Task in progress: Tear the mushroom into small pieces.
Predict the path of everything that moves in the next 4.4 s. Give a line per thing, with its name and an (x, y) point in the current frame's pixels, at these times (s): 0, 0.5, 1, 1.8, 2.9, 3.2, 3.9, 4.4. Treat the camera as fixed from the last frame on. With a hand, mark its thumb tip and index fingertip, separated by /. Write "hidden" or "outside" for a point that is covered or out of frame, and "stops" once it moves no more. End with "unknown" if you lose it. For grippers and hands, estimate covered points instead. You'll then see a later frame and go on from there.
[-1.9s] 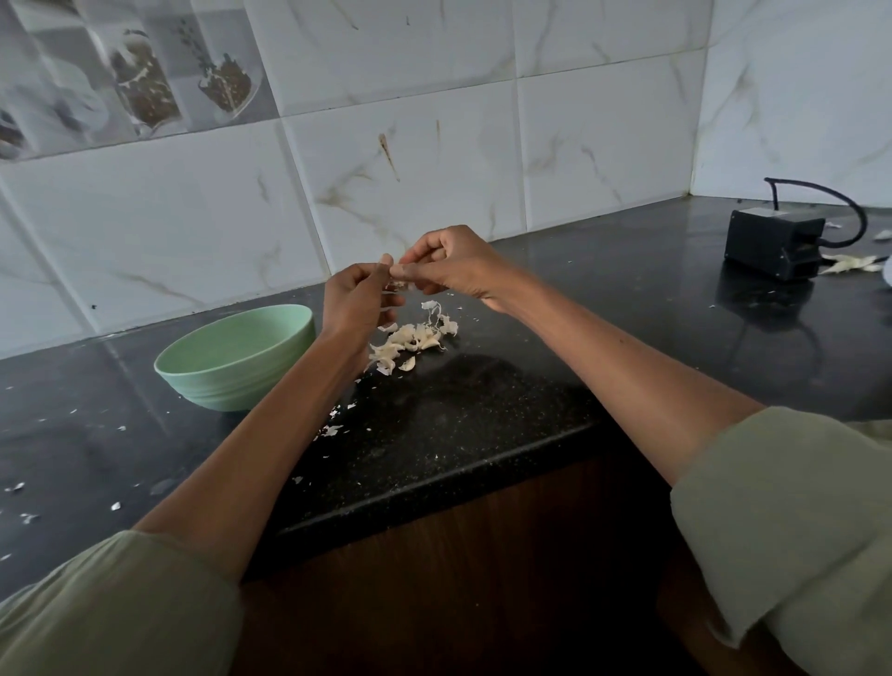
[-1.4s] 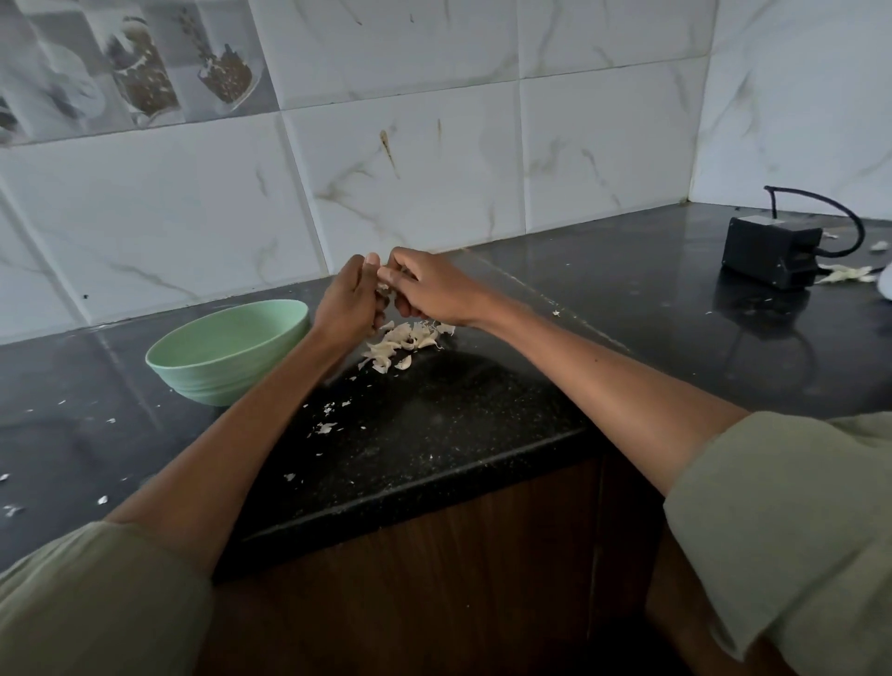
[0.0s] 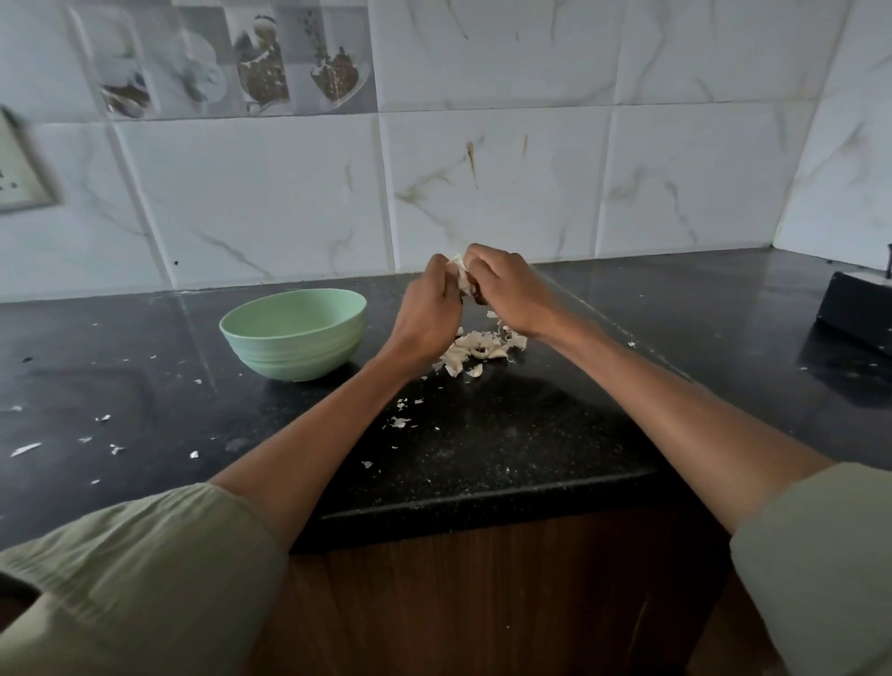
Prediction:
small pale mushroom piece (garlic-like): (461, 276) (461, 293) (453, 279) (453, 276) (448, 265) (454, 267) (464, 267) (465, 314)
left hand: (444, 273)/(451, 292) (454, 278)/(447, 301) (442, 267)/(448, 289) (437, 263)/(441, 277) (445, 250)/(443, 286) (448, 248)/(451, 287) (450, 250)/(461, 286) (456, 306)/(461, 305)
right hand: (474, 262)/(481, 288) (468, 270)/(485, 320) (453, 271)/(455, 304) (464, 304)/(487, 334) (454, 253)/(459, 299) (459, 255)/(459, 291) (477, 250)/(475, 296) (512, 305)/(515, 328)

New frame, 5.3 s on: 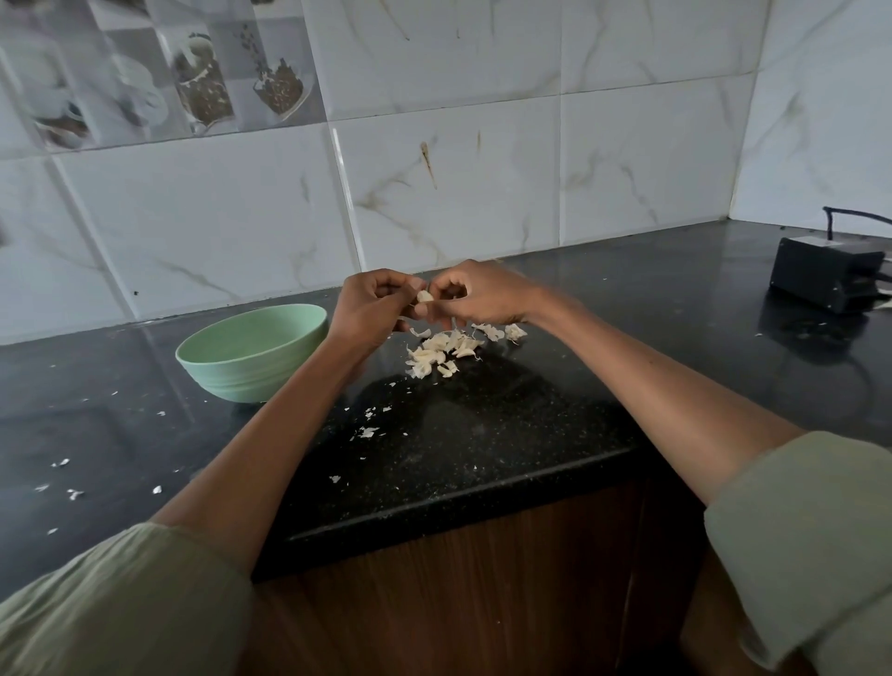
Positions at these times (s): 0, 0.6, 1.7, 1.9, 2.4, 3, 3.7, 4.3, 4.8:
small pale mushroom piece (garlic-like): (424, 297) (404, 294) (436, 280) (434, 275) (434, 272) (432, 298) (428, 282) stops
left hand: (414, 284)/(417, 289) (398, 285)/(402, 291) (428, 296)/(432, 288) (430, 289)/(430, 280) (429, 278)/(427, 274) (436, 306)/(429, 295) (429, 291)/(421, 283) (422, 290)/(424, 276) (418, 283)/(422, 276)
right hand: (419, 309)/(437, 318) (430, 308)/(438, 311) (437, 290)/(436, 276) (434, 285)/(432, 268) (433, 280)/(430, 266) (440, 300)/(436, 287) (435, 288)/(433, 272) (427, 285)/(428, 281) (428, 279)/(436, 300)

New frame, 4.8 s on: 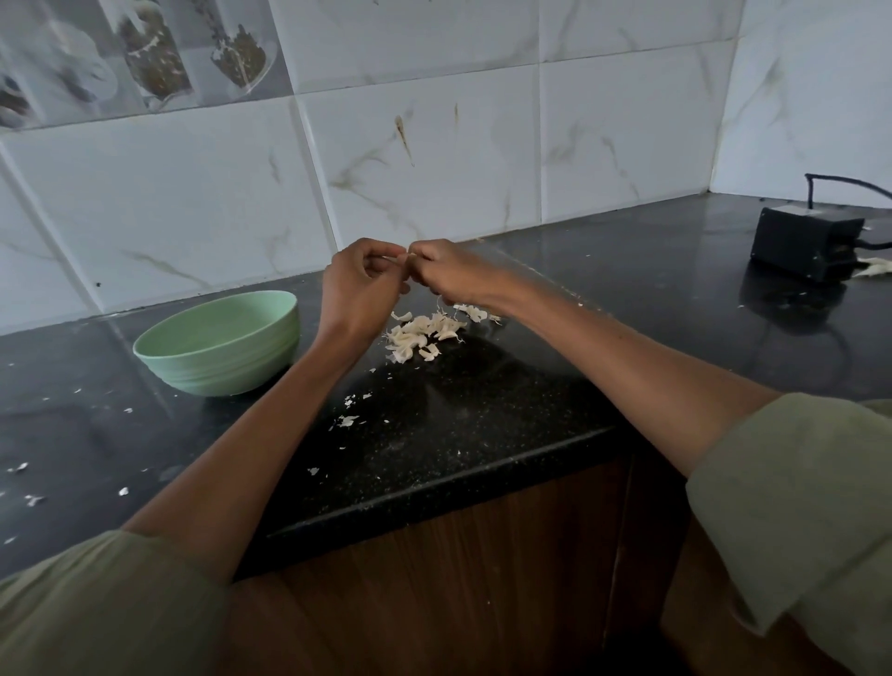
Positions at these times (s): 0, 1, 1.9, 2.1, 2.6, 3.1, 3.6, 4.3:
small pale mushroom piece (garlic-like): (406, 259) (407, 281) (410, 286) (413, 283) (413, 278) (409, 283) stops
left hand: (396, 264)/(400, 256) (390, 278)/(398, 286) (394, 283)/(404, 290) (393, 283)/(405, 293) (397, 278)/(405, 283) (411, 292)/(405, 287) (400, 270)/(403, 283) (393, 272)/(399, 289)
right hand: (406, 260)/(415, 281) (406, 302)/(424, 297) (406, 273)/(420, 290) (416, 271)/(422, 289) (417, 273)/(420, 282) (411, 272)/(420, 288) (410, 280)/(422, 303) (414, 292)/(424, 311)

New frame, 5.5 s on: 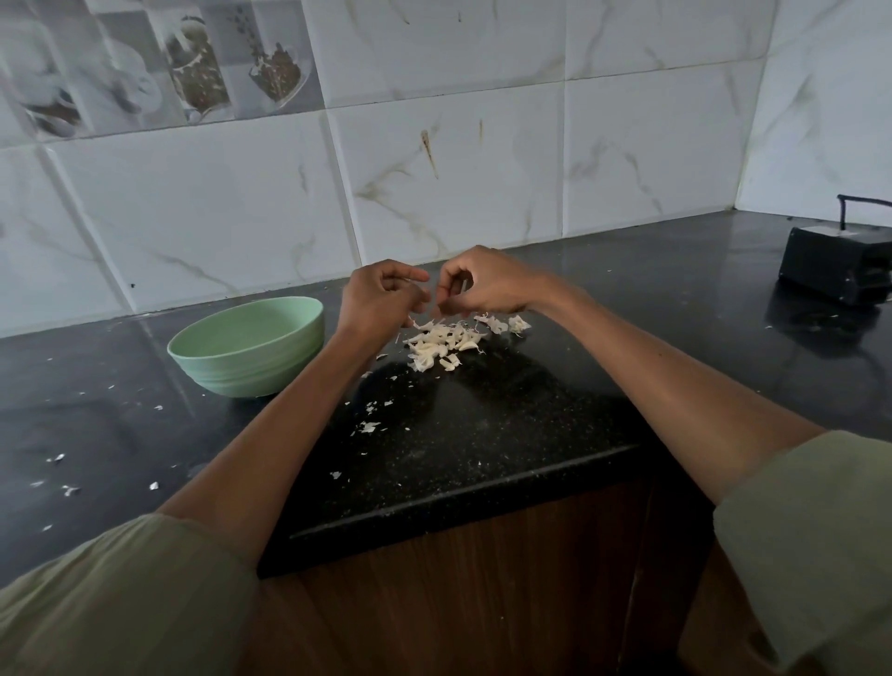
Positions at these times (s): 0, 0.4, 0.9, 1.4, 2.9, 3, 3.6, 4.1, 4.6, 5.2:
small pale mushroom piece (garlic-like): hidden (427, 350) (418, 326) (436, 290) (439, 280) (435, 276) (433, 280) (461, 277) (462, 268) (499, 291)
left hand: (418, 293)/(424, 282) (395, 283)/(420, 285) (395, 284)/(420, 288) (437, 274)/(432, 288) (439, 293)/(425, 288) (437, 287)/(423, 288) (425, 297)/(430, 307) (428, 305)/(437, 322) (424, 286)/(449, 309) (429, 275)/(441, 303)
right hand: (438, 314)/(443, 304) (427, 350)/(421, 340) (425, 332)/(425, 332) (436, 284)/(442, 307) (441, 283)/(439, 300) (441, 277)/(438, 297) (444, 290)/(444, 285) (462, 287)/(467, 277) (467, 272)/(457, 269) (484, 305)/(513, 302)

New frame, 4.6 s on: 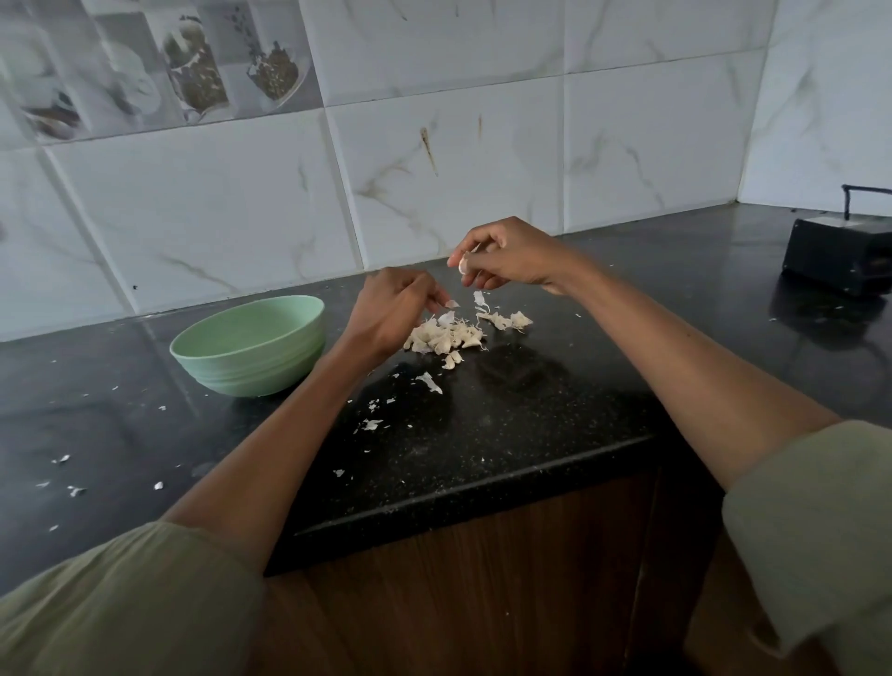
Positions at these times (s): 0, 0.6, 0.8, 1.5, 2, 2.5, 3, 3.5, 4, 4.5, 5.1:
small pale mushroom piece (garlic-like): (463, 265) (500, 288) (501, 292) hidden hidden (449, 265) (444, 256) (445, 272) (441, 269) (432, 264) (432, 269)
left hand: (425, 283)/(450, 306) (429, 273)/(442, 300) (431, 274)/(445, 302) (432, 274)/(443, 302) (434, 273)/(446, 303) (441, 277)/(435, 274) (452, 266)/(434, 259) (452, 280)/(443, 294) (437, 270)/(433, 272) (425, 265)/(432, 271) (427, 270)/(435, 271)
right hand: (467, 268)/(458, 266) (486, 302)/(514, 298) (486, 301)/(515, 307) (485, 305)/(514, 308) (490, 309)/(514, 309) (454, 266)/(448, 263) (449, 260)/(449, 256) (453, 275)/(450, 273) (448, 259)/(448, 249) (442, 262)/(439, 245) (439, 267)/(447, 255)

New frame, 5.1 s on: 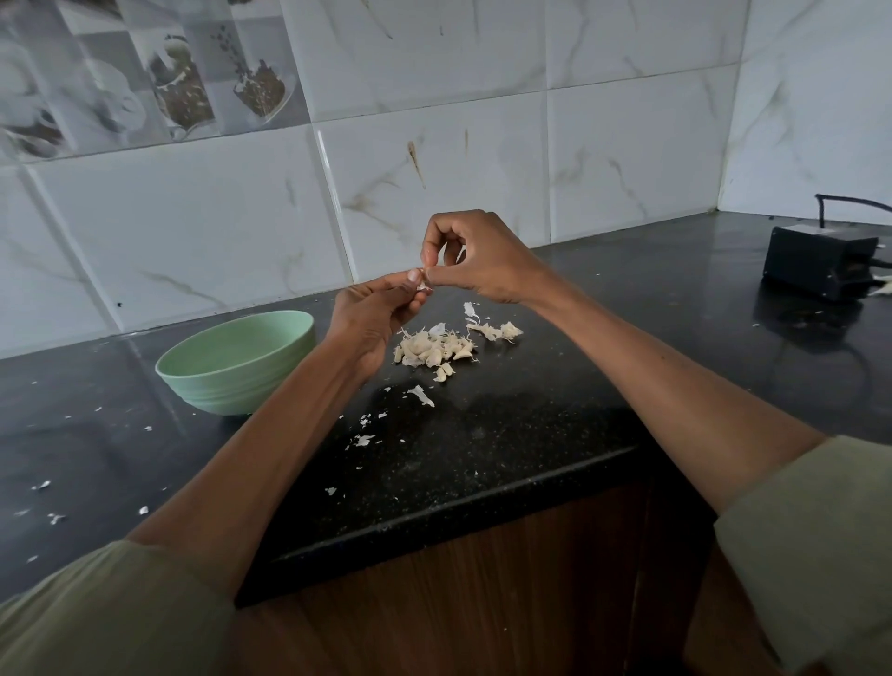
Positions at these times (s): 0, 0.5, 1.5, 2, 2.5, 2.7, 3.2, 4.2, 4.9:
small pale mushroom piece (garlic-like): (421, 282) (410, 274) (420, 277) (424, 277) (409, 279) (407, 275) (413, 281) (408, 275) (404, 264)
left hand: (416, 283)/(424, 284) (404, 283)/(411, 279) (417, 280)/(420, 287) (416, 283)/(416, 286) (405, 283)/(405, 283) (403, 277)/(403, 283) (406, 277)/(412, 291) (401, 261)/(418, 297) (385, 274)/(410, 287)

